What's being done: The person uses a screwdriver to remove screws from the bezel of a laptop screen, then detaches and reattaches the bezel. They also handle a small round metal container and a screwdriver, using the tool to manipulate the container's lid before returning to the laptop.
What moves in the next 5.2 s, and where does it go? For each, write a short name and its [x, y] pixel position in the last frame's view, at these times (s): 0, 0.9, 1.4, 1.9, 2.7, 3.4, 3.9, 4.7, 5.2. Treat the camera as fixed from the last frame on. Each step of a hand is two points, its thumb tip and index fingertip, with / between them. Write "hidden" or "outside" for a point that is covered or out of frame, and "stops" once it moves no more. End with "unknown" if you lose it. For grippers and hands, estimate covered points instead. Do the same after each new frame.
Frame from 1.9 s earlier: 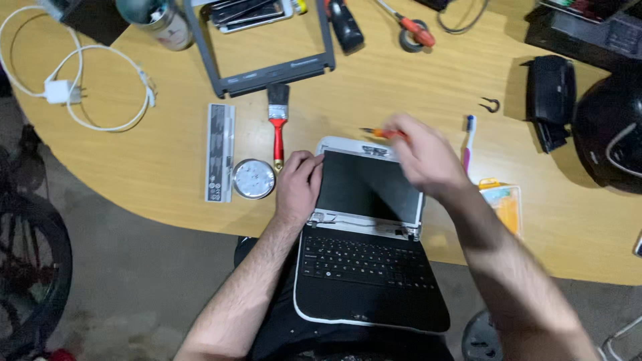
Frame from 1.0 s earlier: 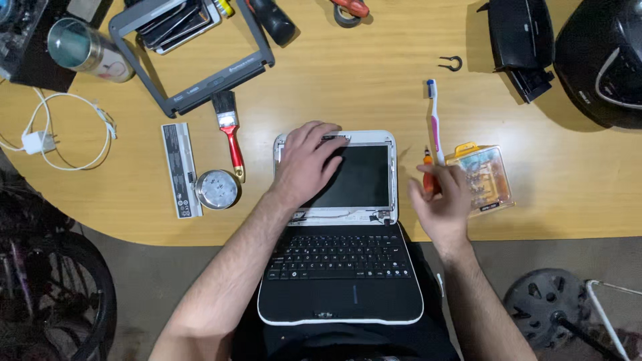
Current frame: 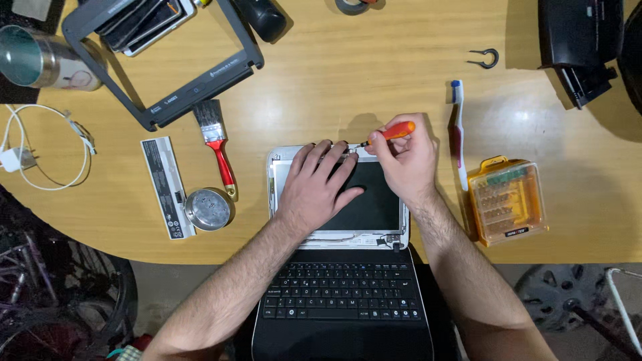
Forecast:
left hand: [366, 188]/[355, 155] [368, 189]/[357, 155] [367, 189]/[357, 155] [367, 189]/[358, 153] [367, 188]/[356, 154] [367, 188]/[355, 155] [362, 184]/[354, 154] [348, 153]/[348, 151] [351, 158]/[350, 149]

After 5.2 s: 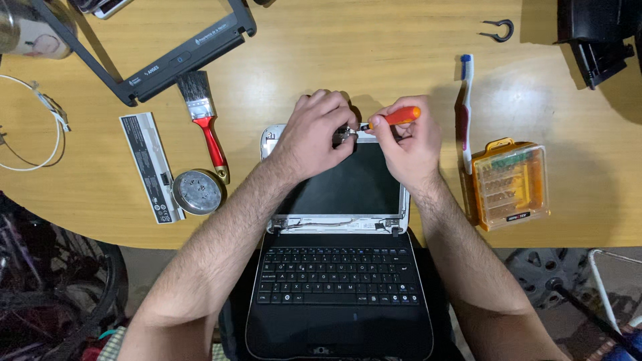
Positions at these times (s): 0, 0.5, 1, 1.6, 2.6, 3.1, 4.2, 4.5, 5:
small orange precision screwdriver: [392, 118] [393, 120] [392, 120] [394, 117] [402, 111] [425, 181] [435, 210] [434, 212] [429, 214]
left hand: [351, 138]/[351, 129] [344, 133]/[347, 132] [343, 129]/[349, 130] [343, 133]/[346, 124] [344, 144]/[346, 127] [251, 241]/[253, 240] [264, 225]/[270, 214] [267, 213]/[271, 220] [252, 185]/[259, 176]
right hand: [379, 116]/[394, 111] [382, 117]/[395, 113] [380, 121]/[395, 114] [381, 116]/[397, 112] [392, 110]/[404, 104] [410, 199]/[419, 170] [397, 221]/[420, 216] [404, 227]/[421, 222] [401, 225]/[415, 223]

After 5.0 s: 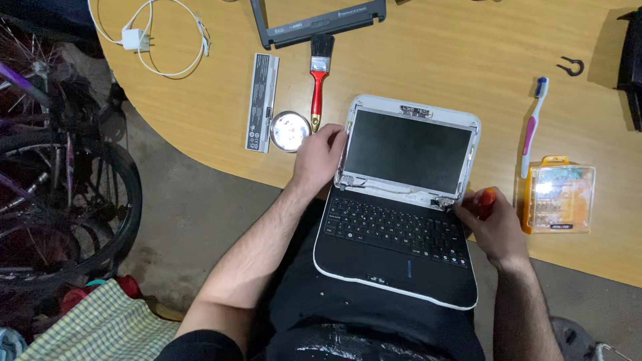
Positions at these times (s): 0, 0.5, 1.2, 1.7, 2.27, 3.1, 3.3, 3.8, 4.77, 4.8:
dark grey screen bezel: [317, 10] [317, 10] [317, 10] [317, 10] [317, 10] outside outside [423, 156] [414, 138] [413, 139]
small orange precision screwdriver: [485, 202] [484, 199] [489, 193] [485, 182] [494, 167] stops
left hand: [342, 134]/[345, 132] [344, 124]/[339, 145] [337, 156]/[332, 152] [331, 181]/[335, 173] [320, 166]/[317, 184] [303, 42]/[301, 14] [306, 44]/[302, 10] [379, 206]/[392, 183] [335, 167]/[341, 148] [334, 169]/[340, 149]
right hand: [455, 207]/[469, 207] [455, 205]/[468, 206] [479, 209]/[487, 188] [476, 192]/[497, 180] [466, 199]/[470, 200] [450, 190]/[452, 192] [453, 188]/[454, 192] [481, 194]/[485, 168] [466, 188]/[483, 153] [464, 190]/[485, 155]

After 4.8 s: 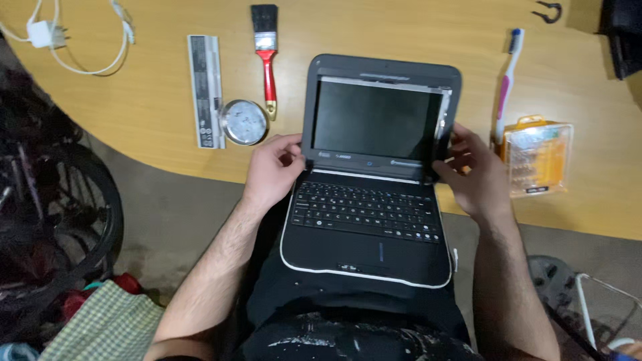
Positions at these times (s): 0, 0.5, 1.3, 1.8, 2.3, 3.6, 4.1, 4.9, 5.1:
small black and white laptop: [369, 178] [370, 178] [370, 177] [370, 177] [371, 177] [373, 163] [375, 154] [370, 152] [366, 156]
dark grey screen bezel: [379, 118] [382, 122] [380, 121] [378, 121] [379, 123] [389, 105] [390, 91] [384, 94] [376, 100]
left hand: [300, 158]/[303, 135] [302, 160]/[302, 135] [302, 158]/[302, 133] [303, 158]/[303, 136] [308, 162]/[306, 139] [310, 133]/[315, 127] [295, 110]/[297, 102] [301, 132]/[300, 109] [299, 136]/[299, 113]
right hand: [438, 165]/[457, 126] [431, 170]/[451, 135] [433, 171]/[451, 128] [435, 170]/[450, 128] [431, 177]/[447, 130] [446, 159]/[448, 131] [469, 125]/[452, 131] [452, 129]/[444, 118] [432, 144]/[432, 114]

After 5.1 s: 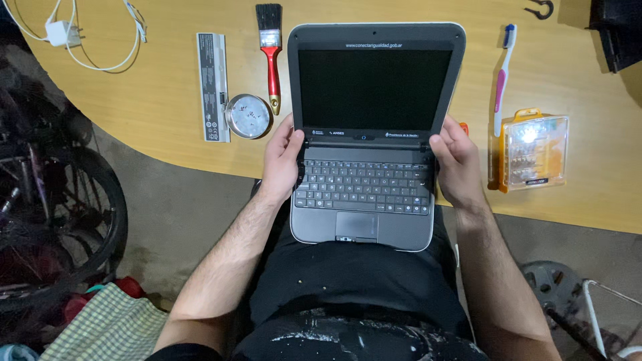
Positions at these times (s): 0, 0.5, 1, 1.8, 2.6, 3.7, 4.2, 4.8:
left hand: [300, 129]/[300, 107] [300, 138]/[300, 106] [322, 146]/[301, 104] [335, 146]/[307, 113] [313, 147]/[309, 109] [320, 133]/[310, 106] [314, 130]/[315, 109] [305, 130]/[306, 97]
right hand: [429, 135]/[428, 107] [427, 149]/[426, 113] [427, 155]/[429, 112] [408, 152]/[430, 116] [423, 154]/[426, 124] [417, 143]/[421, 115] [426, 144]/[428, 117] [427, 137]/[428, 113]

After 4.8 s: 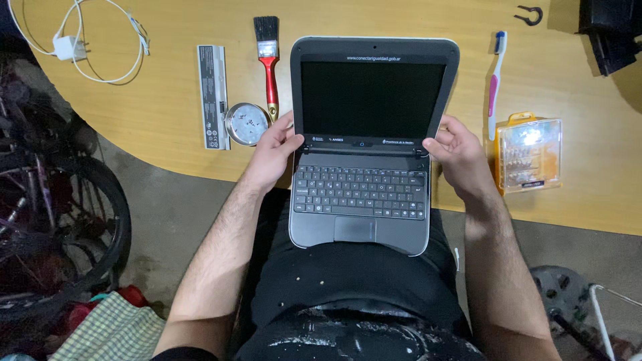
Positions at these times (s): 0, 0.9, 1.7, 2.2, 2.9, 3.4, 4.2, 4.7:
small black and white laptop: [362, 153] [367, 150] [364, 146] [365, 146] [365, 160] [371, 159] [379, 158] [367, 156]
dark grey screen bezel: [371, 97] [374, 96] [374, 92] [374, 96] [373, 133] [374, 127] [387, 126] [378, 125]
left hand: [302, 136]/[303, 105] [305, 99]/[312, 78] [301, 61]/[307, 47] [301, 55]/[308, 36] [289, 117]/[297, 107] [434, 122]/[432, 109] [351, 116]/[349, 98] [361, 111]/[353, 99]
right hand: [422, 142]/[423, 118] [438, 104]/[434, 84] [448, 69]/[439, 59] [456, 70]/[450, 61] [470, 123]/[459, 117] [449, 123]/[452, 110] [440, 120]/[438, 103] [412, 112]/[415, 106]

